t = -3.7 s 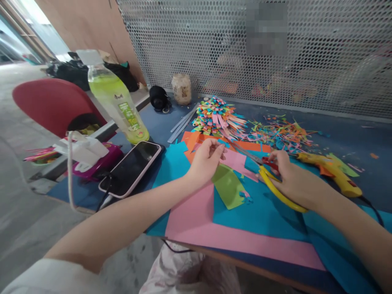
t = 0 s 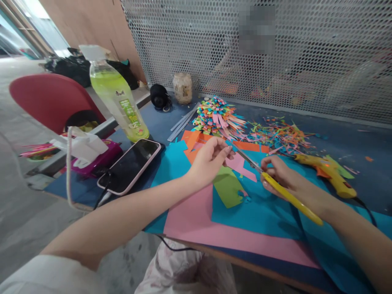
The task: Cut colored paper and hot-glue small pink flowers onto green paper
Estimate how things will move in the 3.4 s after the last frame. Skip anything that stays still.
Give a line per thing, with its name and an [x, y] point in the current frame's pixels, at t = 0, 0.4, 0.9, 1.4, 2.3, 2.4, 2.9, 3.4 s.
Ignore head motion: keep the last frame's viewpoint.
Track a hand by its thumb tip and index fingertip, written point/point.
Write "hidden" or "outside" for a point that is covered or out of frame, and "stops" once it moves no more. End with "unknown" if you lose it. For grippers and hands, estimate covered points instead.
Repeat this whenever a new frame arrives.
scissors with yellow and red handles: [267, 177] [267, 177] [267, 177] [267, 177] [266, 177] [265, 176] [266, 172] [260, 166]
small blue paper piece: [230, 145] [230, 145] [231, 145] [230, 145] [230, 146] [230, 145] [230, 148] [221, 141]
left hand: [231, 146]/[228, 151] [231, 146]/[228, 151] [230, 147]/[228, 151] [230, 147]/[227, 152] [234, 148]/[229, 154] [234, 149]/[229, 156] [234, 152]/[230, 156] [223, 141]/[223, 145]
right hand: [255, 183]/[263, 174] [256, 184]/[264, 176] [256, 182]/[265, 176] [256, 182]/[264, 175] [255, 182]/[262, 175] [255, 181]/[262, 176] [256, 174]/[265, 170] [258, 174]/[267, 163]

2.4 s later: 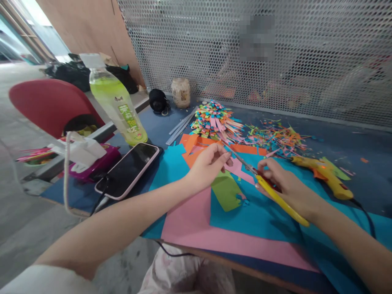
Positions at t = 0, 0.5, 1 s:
scissors with yellow and red handles: [262, 179] [263, 175] [258, 169]
small blue paper piece: [227, 149] [227, 152] [219, 144]
left hand: [231, 153]/[227, 159] [232, 155]/[228, 160] [220, 144]/[220, 148]
right hand: [252, 184]/[259, 179] [254, 177]/[263, 173] [256, 176]/[265, 166]

